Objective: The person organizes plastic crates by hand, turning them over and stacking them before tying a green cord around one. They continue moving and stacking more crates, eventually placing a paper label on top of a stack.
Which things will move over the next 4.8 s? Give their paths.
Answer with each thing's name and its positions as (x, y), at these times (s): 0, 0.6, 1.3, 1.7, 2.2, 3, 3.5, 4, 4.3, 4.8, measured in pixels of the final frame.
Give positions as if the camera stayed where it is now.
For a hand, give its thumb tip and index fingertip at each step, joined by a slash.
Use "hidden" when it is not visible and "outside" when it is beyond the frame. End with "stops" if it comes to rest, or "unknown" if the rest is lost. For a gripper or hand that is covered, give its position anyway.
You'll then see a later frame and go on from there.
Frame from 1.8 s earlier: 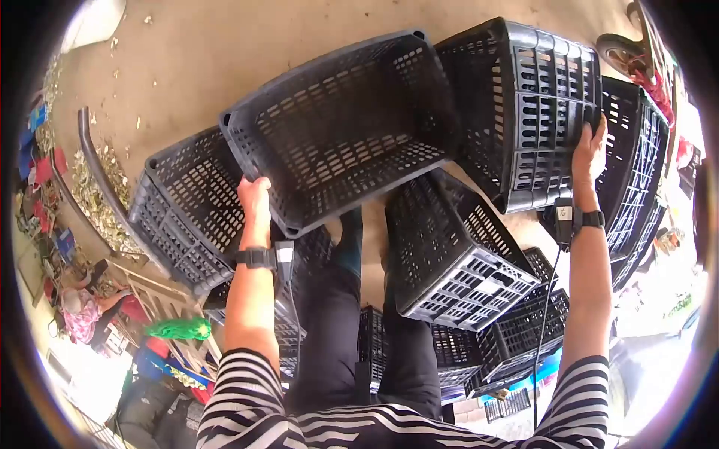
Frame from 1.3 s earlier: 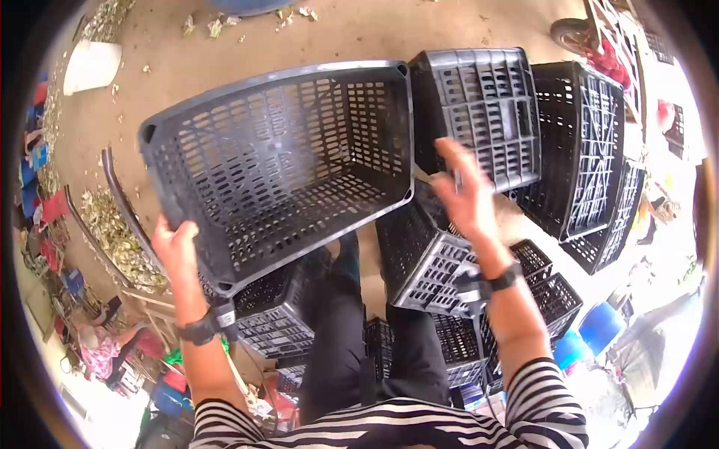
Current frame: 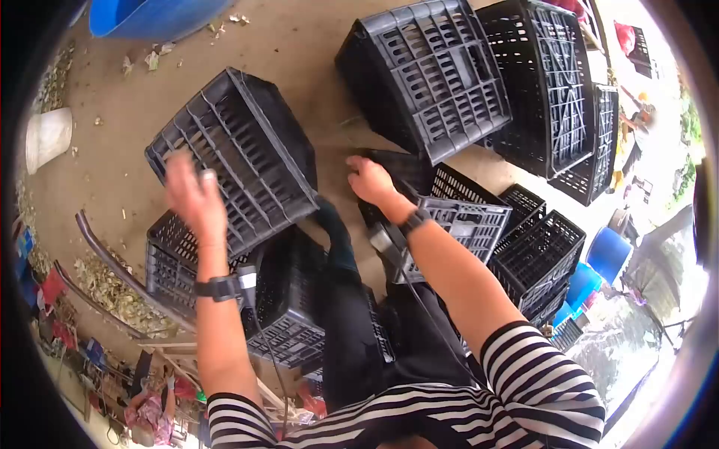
green cord: hidden hidden (360, 384) (370, 427) (349, 444) hidden hidden hidden hidden hidden
left hand: (210, 174)/(189, 155) (241, 157)/(221, 135) (372, 399)/(377, 381) (373, 435)/(367, 429) outside/(353, 447) unknown
right hand: (354, 175)/(351, 163) (337, 148)/(338, 147) (361, 379)/(359, 376) (360, 426)/(360, 426) (428, 389)/(422, 381) (550, 315)/(548, 309) (529, 323)/(526, 322) (526, 345)/(524, 340) (528, 336)/(525, 331) (549, 273)/(546, 269)

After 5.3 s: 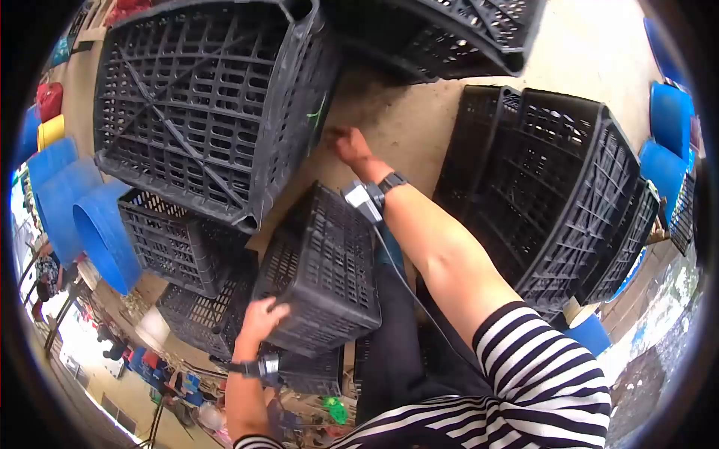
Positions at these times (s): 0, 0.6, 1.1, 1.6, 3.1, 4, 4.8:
black plastic crate: (320, 269) (285, 291) (286, 284) (286, 284) hidden hidden hidden
black plastic crate: (562, 196) (562, 196) (562, 196) (562, 196) (582, 232) (628, 188) hidden
green cord: (317, 113) (317, 113) (327, 147) (361, 237) (599, 307) (675, 144) hidden
left hand: (286, 308)/(278, 314) (268, 338)/(261, 336) (264, 161)/(236, 115) (270, 131)/(258, 85) (591, 322)/(605, 314) (676, 153)/(672, 154) unknown
right hand: (328, 137)/(327, 132) (335, 123)/(331, 122) (360, 190)/(347, 188) (378, 253)/(374, 246) (564, 340)/(568, 324) (642, 291)/(641, 275) unknown

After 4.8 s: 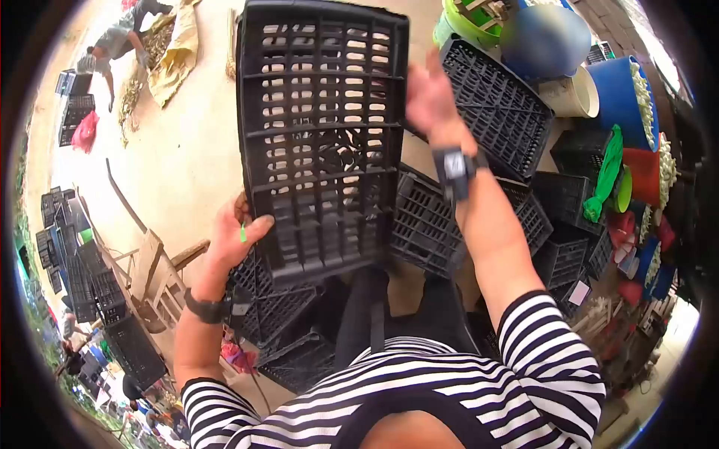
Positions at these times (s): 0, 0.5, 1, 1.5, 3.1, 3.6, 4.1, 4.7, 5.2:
black plastic crate: (324, 140) (309, 119) (304, 137) stops
black plastic crate: (427, 221) (427, 221) (427, 221) (439, 234) (385, 74) hidden hidden (366, 42) (366, 42)
black plastic crate: (393, 188) (393, 188) (393, 188) (393, 188) (393, 188) (393, 188) (405, 206) (421, 210) (416, 206)
green cord: (243, 233) (259, 221) (345, 243) (381, 261) hidden (321, 153) (370, 226) (414, 212) (419, 234)
left hand: (269, 218)/(268, 192) (274, 233)/(276, 224) (352, 246)/(353, 242) (408, 265)/(398, 267) (336, 61)/(341, 54) (340, 166)/(346, 159) (387, 240)/(391, 234) (421, 213)/(415, 210) (434, 246)/(427, 241)
right hand: (436, 48)/(382, 56) (319, 163)/(325, 155) (468, 246)/(463, 243) (470, 222)/(473, 217) (414, 52)/(413, 46) (409, 166)/(403, 157) (442, 242)/(446, 238) (421, 249)/(422, 232) (443, 226)/(446, 223)

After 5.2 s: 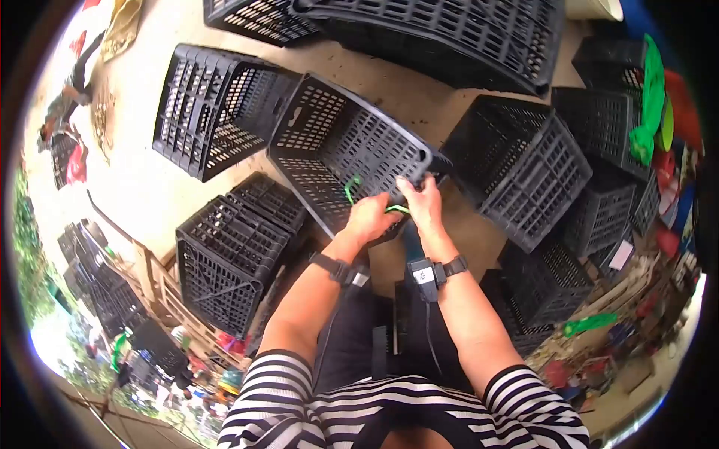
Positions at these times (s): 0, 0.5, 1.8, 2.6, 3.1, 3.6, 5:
black plastic crate: (354, 157) (363, 166) (286, 137) (285, 141) stops
black plastic crate: (519, 168) (519, 168) (522, 174) (570, 186) stops
black plastic crate: (438, 34) (438, 34) (438, 34) outside outside outside outside
green cord: (368, 199) (338, 133) (291, 205) (537, 16) outside outside outside
left hand: (393, 215)/(383, 207) (279, 124)/(291, 122) (296, 208)/(296, 201) (555, 27)/(543, 27) outside outside outside
right hand: (401, 182)/(414, 175) (423, 210)/(433, 190) (534, 239)/(531, 237) (544, 69)/(545, 65) (574, 50)/(568, 33) (617, 36)/(607, 22) unknown

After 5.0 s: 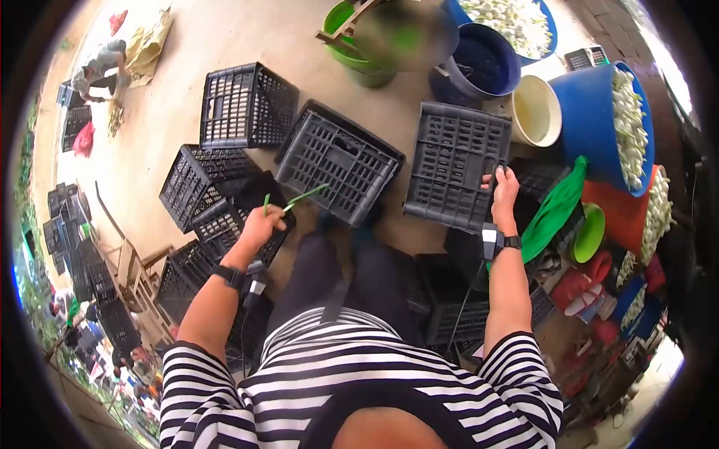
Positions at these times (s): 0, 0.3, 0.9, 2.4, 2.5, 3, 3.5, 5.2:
black plastic crate: (458, 166) (457, 185) (432, 166) (432, 166) (432, 166) (432, 166) (432, 166) hidden
black plastic crate: (339, 166) (339, 166) (306, 184) (543, 251) (537, 246) (537, 231) (502, 222) hidden
black plastic crate: (326, 118) (326, 118) (326, 118) (344, 153) (350, 155) (336, 150) (291, 156) (257, 309)
green cord: (292, 201) (270, 227) (260, 222) (368, 174) (336, 153) (291, 154) (250, 165) (340, 390)
left hand: (279, 216)/(284, 216) (277, 236)/(281, 237) (261, 233)/(268, 231) (364, 182)/(368, 176) (340, 169)/(347, 162) (304, 170)/(311, 160) (246, 168)/(241, 162) (338, 392)/(339, 388)
right hand: (500, 168)/(494, 168) (490, 174)/(493, 168) (327, 161)/(338, 169) (619, 268)/(612, 263) (624, 259)/(617, 254) (624, 240)/(620, 238) (604, 230)/(589, 232) (225, 309)/(227, 303)

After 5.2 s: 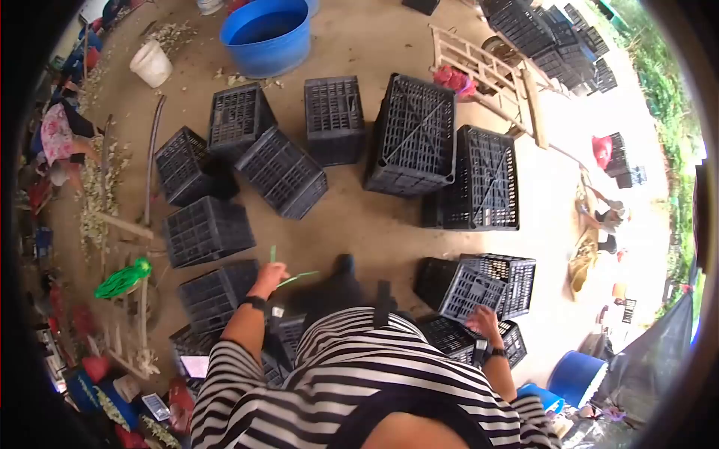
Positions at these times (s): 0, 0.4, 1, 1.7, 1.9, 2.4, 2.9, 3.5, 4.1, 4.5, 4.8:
black plastic crate: (334, 118) (334, 118) (334, 118) (334, 110) (329, 98) (319, 106) stops
green cord: (286, 273) (278, 245) (348, 160) (322, 132) (310, 115) (303, 133) (370, 176) (198, 226) (358, 201) hidden hidden
left hand: (286, 269)/(288, 270) (290, 256)/(296, 255) (357, 169)/(361, 173) (335, 128)/(337, 135) (324, 115)/(324, 122) (311, 137)/(302, 139) (378, 179)/(381, 185) (173, 233)/(169, 235) (365, 201)/(368, 202) (381, 181)/(383, 181) (381, 181)/(384, 181)
right hand: (473, 315)/(471, 312) (471, 251)/(465, 248) (467, 191)/(464, 193) (439, 165)/(456, 153) (439, 165)/(456, 153) (440, 164)/(455, 151) (449, 168)/(454, 155) (444, 167)/(441, 159) (421, 177)/(411, 159) (424, 176)/(415, 166) (421, 171)/(411, 162)

